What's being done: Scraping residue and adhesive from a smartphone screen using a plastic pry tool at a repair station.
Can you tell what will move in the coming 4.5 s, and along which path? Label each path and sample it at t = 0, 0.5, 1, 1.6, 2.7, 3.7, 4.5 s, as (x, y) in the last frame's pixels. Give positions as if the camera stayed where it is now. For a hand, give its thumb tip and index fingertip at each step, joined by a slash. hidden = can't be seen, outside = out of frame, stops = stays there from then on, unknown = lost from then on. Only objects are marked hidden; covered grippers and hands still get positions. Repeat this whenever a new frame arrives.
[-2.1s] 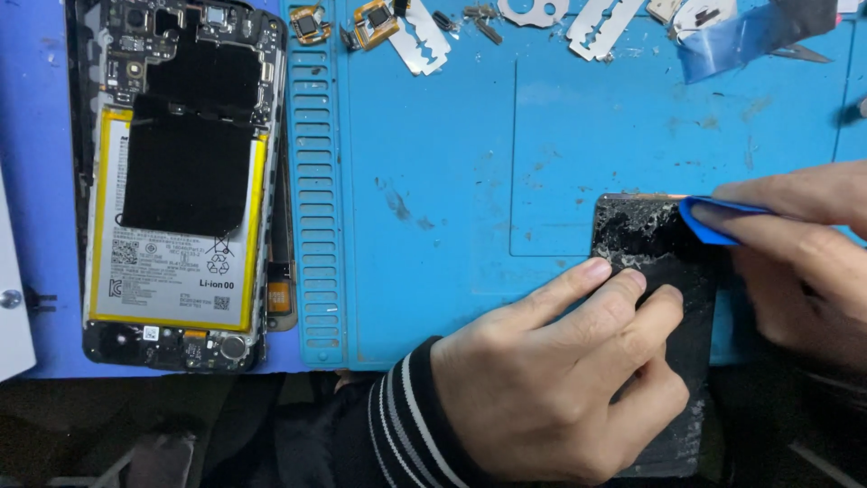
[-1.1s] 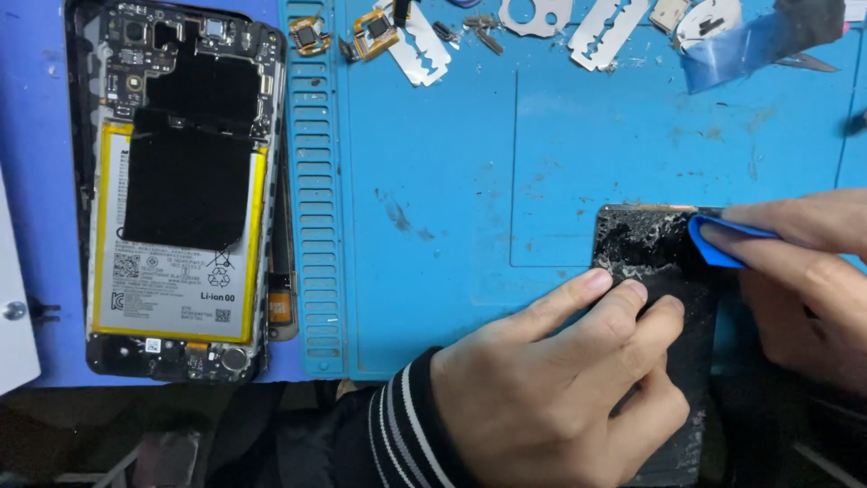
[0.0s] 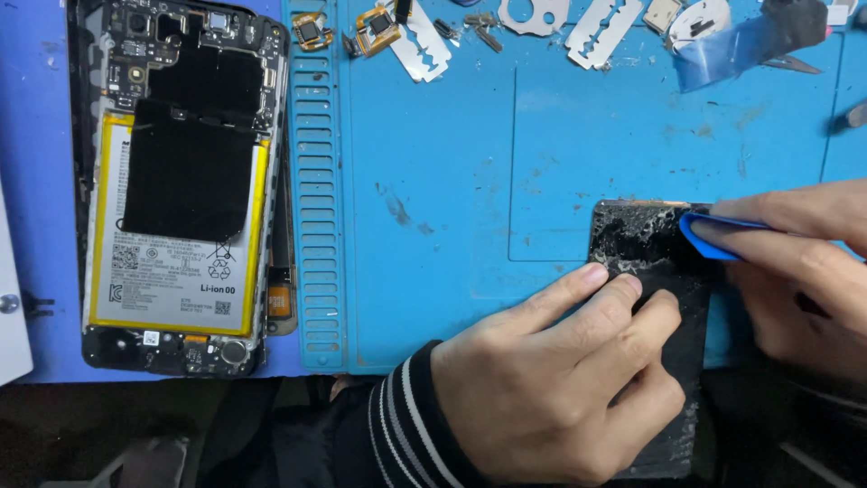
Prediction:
blue plastic pry tool: (713, 233) (703, 232) (703, 231) (692, 229) (702, 234) stops
left hand: (651, 351)/(636, 366) (652, 356)/(630, 369) (656, 363)/(631, 374) (657, 372)/(639, 369) (652, 364)/(632, 371) (655, 366)/(632, 371) (657, 372)/(634, 373)
right hand: (720, 253)/(708, 234) (717, 251)/(699, 235) (711, 246)/(696, 234) (704, 237)/(687, 230) (713, 247)/(703, 241) (702, 245)/(687, 229) (713, 257)/(693, 233)

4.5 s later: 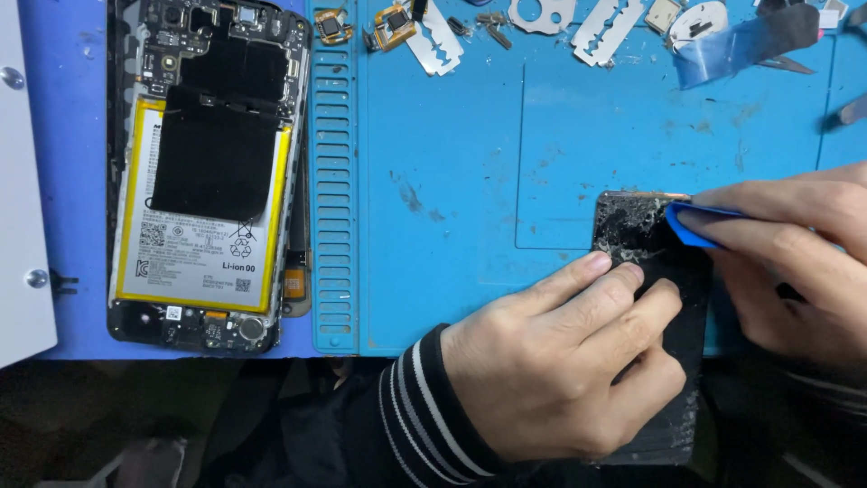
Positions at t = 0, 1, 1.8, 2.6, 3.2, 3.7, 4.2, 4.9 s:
blue plastic pry tool: (698, 221) (703, 227) (692, 226) (728, 234) (676, 221) (691, 213) (684, 217) (691, 219)
left hand: (659, 349)/(637, 351) (661, 346)/(638, 352) (662, 345)/(635, 351) (662, 345)/(641, 351) (641, 342)/(620, 344) (623, 330)/(609, 345) (633, 342)/(613, 355) (634, 338)/(610, 361)
right hand: (711, 248)/(692, 224) (707, 243)/(702, 230) (701, 241)/(690, 227) (740, 251)/(721, 233) (694, 242)/(666, 216) (719, 236)/(684, 209) (702, 233)/(683, 216) (706, 232)/(687, 218)

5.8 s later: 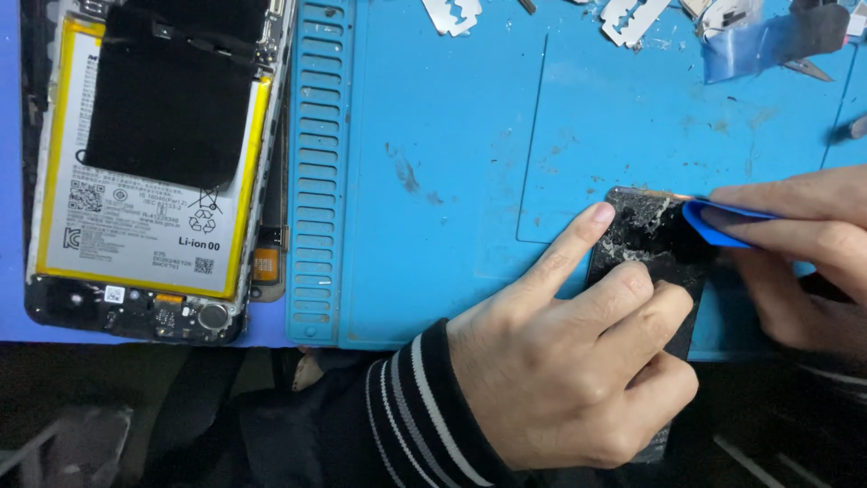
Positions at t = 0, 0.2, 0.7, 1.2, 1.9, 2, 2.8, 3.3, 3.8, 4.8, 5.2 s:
blue plastic pry tool: (717, 221) (709, 223) (712, 224) (714, 221) (710, 216) (703, 216) (699, 209) (705, 213) (710, 214) (730, 216) (711, 220)
left hand: (664, 351)/(639, 369) (660, 344)/(639, 364) (670, 350)/(638, 366) (665, 339)/(635, 365) (664, 336)/(637, 363) (665, 340)/(639, 365) (662, 331)/(633, 365) (670, 336)/(638, 366) (673, 333)/(642, 361) (665, 340)/(637, 370) (668, 349)/(639, 372)
right hand: (718, 235)/(733, 224) (720, 238)/(720, 229) (719, 240)/(717, 226) (715, 244)/(722, 229) (722, 232)/(720, 221) (713, 230)/(715, 223) (715, 225)/(708, 213) (716, 229)/(717, 216) (722, 242)/(717, 216) (749, 244)/(718, 206) (732, 238)/(700, 212)

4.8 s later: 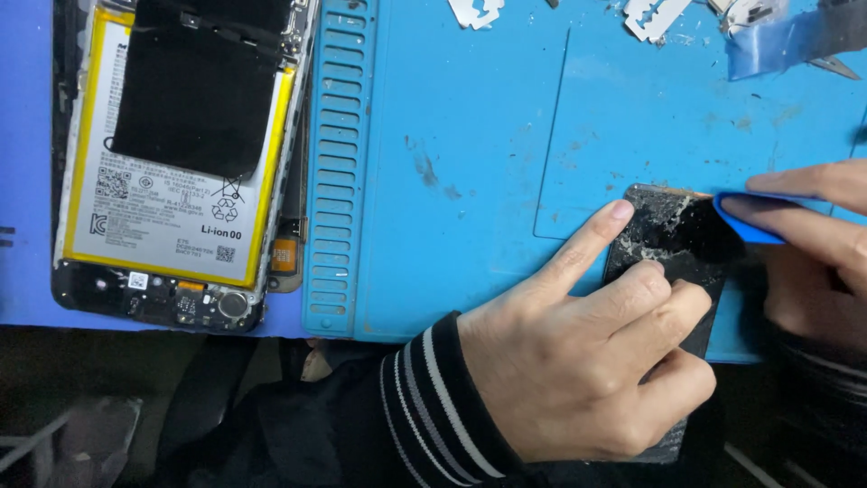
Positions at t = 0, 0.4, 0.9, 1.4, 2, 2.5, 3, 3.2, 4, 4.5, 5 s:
blue plastic pry tool: (749, 216) (729, 219) (725, 215) (737, 213) (731, 214) (719, 211) (721, 218) (728, 219) (726, 216) (704, 216) (711, 213)
right hand: (767, 244)/(737, 204) (750, 238)/(718, 210) (736, 219)/(715, 206) (741, 238)/(723, 205) (739, 237)/(723, 206) (726, 229)/(710, 205) (719, 234)/(710, 215) (723, 227)/(717, 218) (728, 219)/(720, 212) (701, 242)/(692, 212) (702, 217)/(701, 211)

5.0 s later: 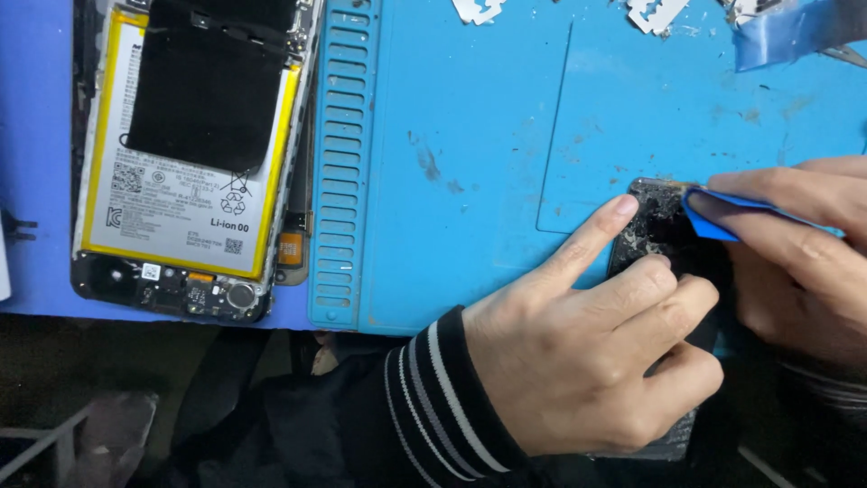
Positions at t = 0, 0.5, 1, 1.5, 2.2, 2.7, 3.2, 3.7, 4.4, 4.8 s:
left hand: (693, 336)/(663, 351) (679, 339)/(647, 363) (682, 340)/(652, 359) (688, 342)/(655, 356) (685, 340)/(649, 362) (685, 337)/(653, 361) (685, 339)/(651, 367) (684, 342)/(656, 363) stops
right hand: (708, 215)/(706, 209) (727, 220)/(712, 212) (699, 230)/(695, 205) (697, 228)/(698, 203) (695, 230)/(700, 202) (707, 212)/(704, 209) (712, 211)/(710, 205) (729, 216)/(720, 208) (694, 220)/(706, 206) (708, 212)/(718, 207)

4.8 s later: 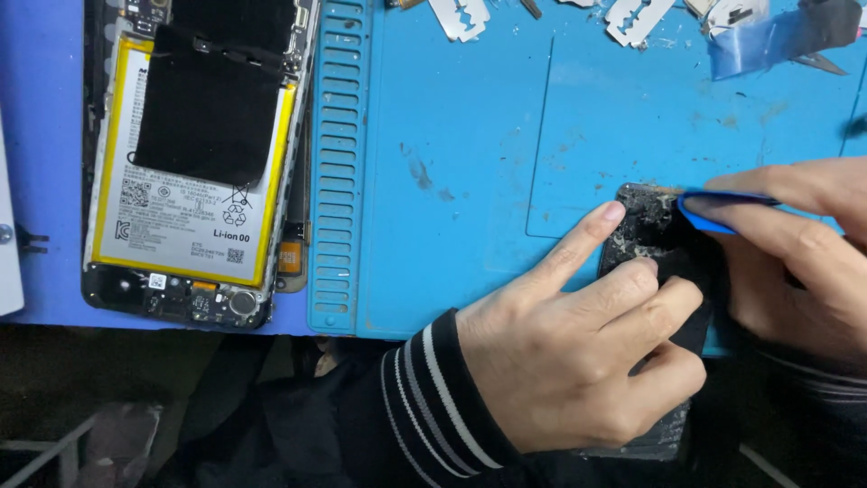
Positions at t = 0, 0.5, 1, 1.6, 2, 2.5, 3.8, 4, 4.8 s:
blue plastic pry tool: (713, 210) (696, 213) (727, 220) (710, 215) (726, 212) (720, 218) (713, 215) stops
left hand: (669, 335)/(642, 360) (669, 335)/(644, 354) (672, 336)/(639, 357) (657, 322)/(628, 364) (665, 325)/(634, 361) (666, 325)/(633, 360) (673, 327)/(642, 353) (673, 326)/(638, 356) (666, 325)/(638, 354)
right hand: (690, 209)/(698, 204) (696, 222)/(683, 205) (720, 241)/(720, 218) (711, 228)/(713, 214) (716, 223)/(737, 212) (720, 233)/(728, 218) (712, 225)/(720, 218) (716, 233)/(721, 217) (715, 224)/(717, 220)

